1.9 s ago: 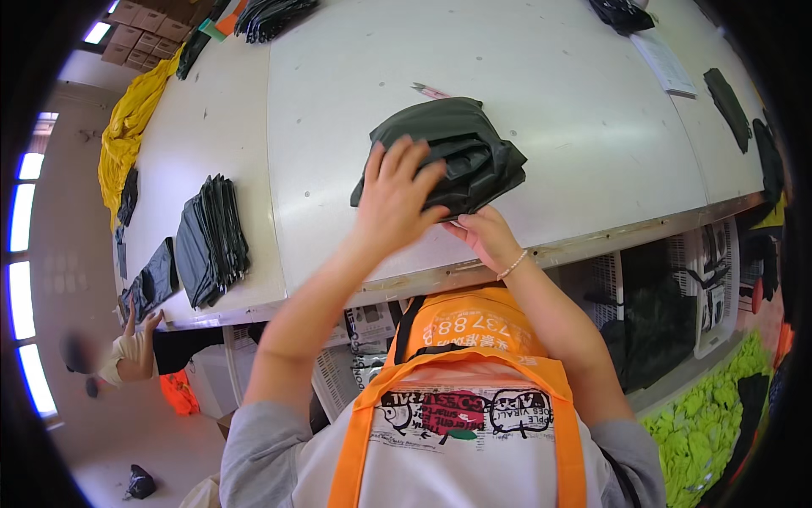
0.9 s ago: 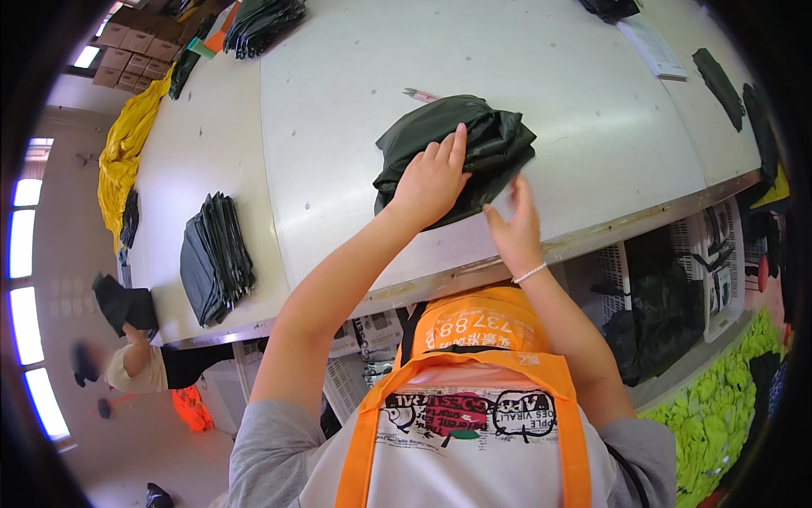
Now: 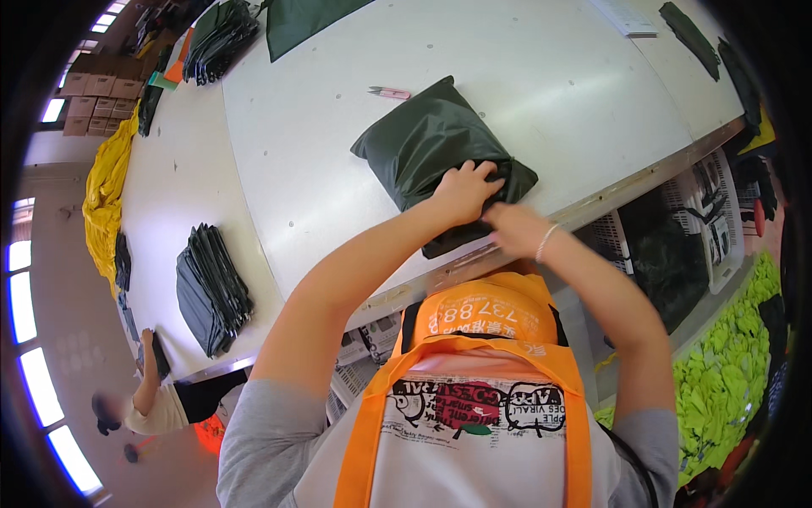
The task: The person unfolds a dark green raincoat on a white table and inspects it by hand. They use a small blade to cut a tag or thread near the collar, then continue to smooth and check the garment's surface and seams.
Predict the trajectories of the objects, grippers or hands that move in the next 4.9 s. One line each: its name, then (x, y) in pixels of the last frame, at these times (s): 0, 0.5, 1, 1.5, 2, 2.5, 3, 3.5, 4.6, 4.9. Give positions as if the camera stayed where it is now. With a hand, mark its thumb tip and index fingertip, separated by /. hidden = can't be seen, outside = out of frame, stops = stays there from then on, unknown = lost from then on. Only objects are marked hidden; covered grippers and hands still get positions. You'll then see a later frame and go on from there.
dark green raincoat pouch with printed label: (438, 159) (435, 156) (454, 165) (449, 180) (448, 193) (421, 218) (434, 222) (442, 226) (437, 228) (425, 213)
left hand: (479, 199)/(501, 185) (486, 192)/(500, 175) (502, 231)/(513, 207) (503, 248)/(520, 202) (512, 238)/(522, 200) (476, 250)/(475, 203) (481, 228)/(470, 195) (445, 195)/(442, 169) (425, 154)/(420, 159) (418, 138)/(412, 141)
right hand: (493, 235)/(491, 224) (468, 242)/(467, 239) (510, 239)/(511, 237) (526, 234)/(528, 232) (526, 238)/(528, 235) (487, 237)/(487, 217) (479, 211)/(476, 190) (456, 187)/(452, 176) (470, 239)/(475, 238) (486, 260)/(486, 261)

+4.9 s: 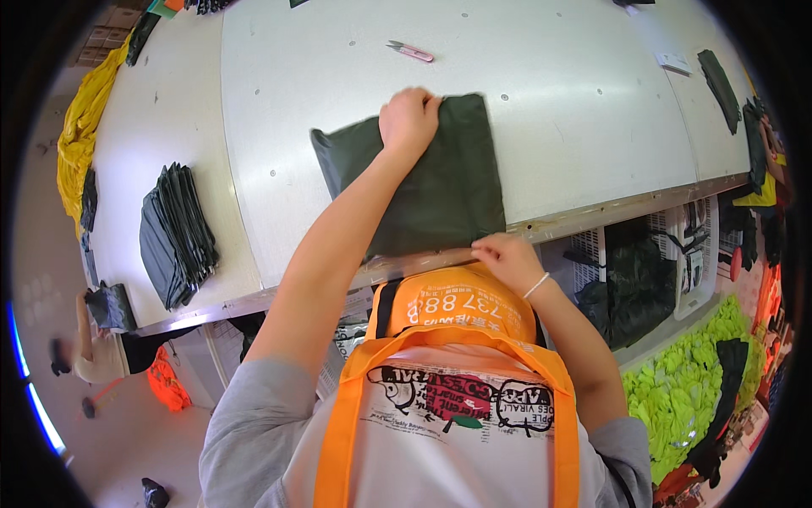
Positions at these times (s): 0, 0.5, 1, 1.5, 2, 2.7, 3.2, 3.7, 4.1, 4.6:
dark green raincoat pouch with printed label: (419, 178) (479, 160) (440, 283) (354, 284) stops
dark green hooded raincoat: hidden hidden hidden hidden hidden (627, 273) (651, 262) (705, 280) (721, 294) (731, 300)
left hand: (445, 102)/(436, 104) (428, 186)/(381, 171) (411, 362)/(390, 373) (412, 406)/(411, 410) (468, 273)/(461, 260) (659, 197)/(674, 165) (659, 207)/(673, 183) (695, 273)/(693, 263) (718, 318)/(733, 299) (694, 218)/(692, 205)
right hand: (485, 246)/(484, 246) (519, 159)/(533, 156) (439, 295)/(419, 256) (442, 355)/(439, 340) (558, 309)/(559, 306) (604, 236)/(609, 233) (652, 261)/(651, 253) (687, 344)/(686, 338) (722, 267)/(725, 250) (728, 379)/(725, 388)

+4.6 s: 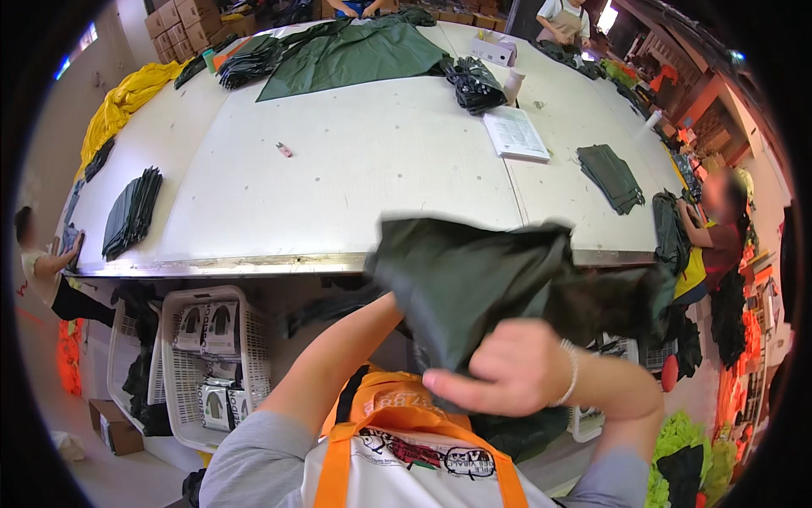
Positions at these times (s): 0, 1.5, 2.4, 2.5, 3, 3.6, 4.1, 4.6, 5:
dark green hooded raincoat: (495, 292) (355, 224) (604, 348) (620, 338) (606, 305) (302, 264) (318, 158) (343, 194) (335, 182)
left hand: (443, 235)/(449, 229) (374, 154)/(352, 136) (496, 347)/(499, 313) (510, 356)/(512, 327) (510, 343)/(507, 326) (182, 259)/(178, 252) (223, 99)/(209, 104) (287, 162)/(274, 164) (319, 204)/(308, 198)
right hand: (479, 373)/(444, 366) (462, 302)/(482, 259) (722, 240)/(723, 238) (724, 243)/(725, 243) (726, 253)/(727, 257) (712, 208)/(713, 212) (471, 83)/(477, 88) (423, 152)/(432, 155) (382, 147)/(388, 155)

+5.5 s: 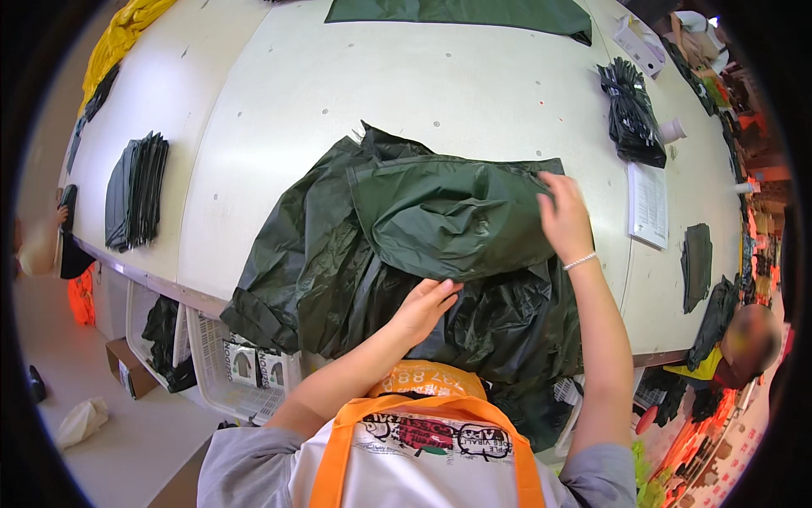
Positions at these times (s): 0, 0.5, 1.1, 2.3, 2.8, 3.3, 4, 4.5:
dark green hooded raincoat: (419, 260) (427, 259) (468, 267) (425, 259) (489, 250) (483, 256) (504, 255) (501, 251)
pink thread snips: hidden hidden hidden (373, 132) (469, 111) (588, 217) (580, 208) (618, 231)
left hand: (437, 275)/(450, 269) (472, 318)/(483, 298) (356, 199)/(348, 190) (374, 138)/(349, 137) (448, 104)/(443, 105) (549, 215)/(540, 199) (555, 199)/(552, 203) (526, 215)/(533, 199)
right hand: (543, 196)/(545, 181) (443, 263)/(436, 256) (552, 265)/(554, 262) (429, 312)/(426, 275) (497, 233)/(517, 207) (575, 225)/(575, 227) (562, 217)/(568, 211) (609, 235)/(613, 232)

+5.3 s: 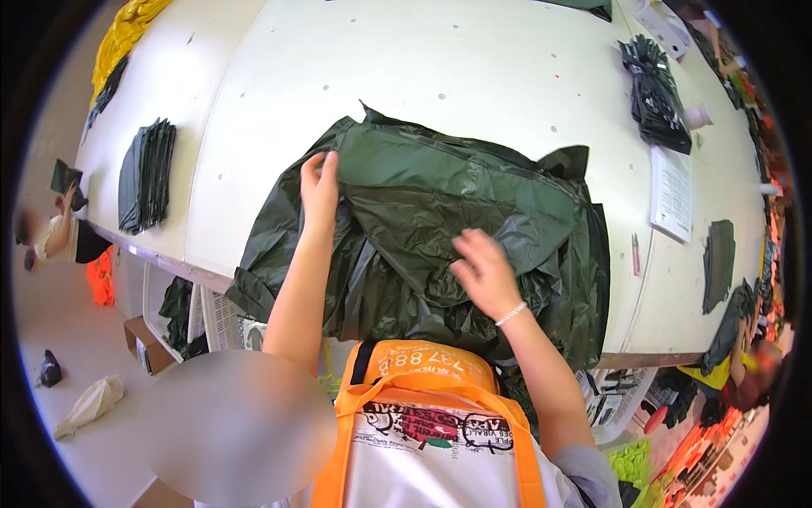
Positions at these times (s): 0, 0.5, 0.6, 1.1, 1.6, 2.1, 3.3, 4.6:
dark green hooded raincoat: (425, 241) (427, 249) (429, 247) (434, 250) (434, 254) (431, 248) (432, 250) (441, 249)
left hand: (333, 162)/(327, 161) (398, 196)/(391, 167) (440, 222)/(454, 192) (461, 252)/(472, 226) (444, 271)/(456, 249) (444, 270)/(454, 251) (451, 224)/(454, 216) (453, 154)/(450, 146)
right hand: (465, 267)/(473, 233) (533, 215)/(539, 191) (490, 229)/(485, 208) (468, 302)/(458, 274) (481, 233)/(493, 237) (476, 193)/(481, 189) (472, 232)/(473, 228) (478, 196)/(476, 180)

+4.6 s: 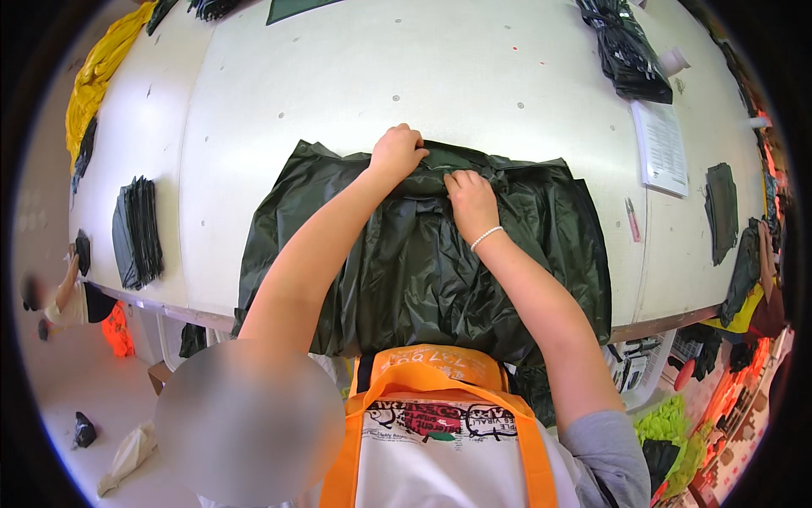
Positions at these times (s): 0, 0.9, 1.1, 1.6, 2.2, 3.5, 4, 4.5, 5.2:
dark green hooded raincoat: (425, 254) (432, 245) (425, 244) (424, 247) (438, 246) (445, 248) (447, 247) (436, 247) (424, 240)
pink thread snips: (632, 220) (632, 220) (632, 220) (632, 220) (632, 220) (632, 220) (632, 220) (632, 220) (600, 168)
left hand: (421, 154)/(416, 146) (425, 168)/(431, 160) (436, 163)/(433, 156) (481, 187)/(477, 139) (514, 174)/(510, 151) (467, 135)/(458, 138) (426, 138)/(418, 140) (382, 133)/(376, 132) (382, 138)/(385, 133)
right hand: (453, 193)/(448, 177) (455, 161)/(461, 162) (452, 149)/(463, 138) (490, 149)/(495, 129) (534, 160)/(532, 146) (536, 153)/(539, 151) (531, 149)/(534, 149) (539, 154)/(542, 149) (595, 171)/(600, 165)

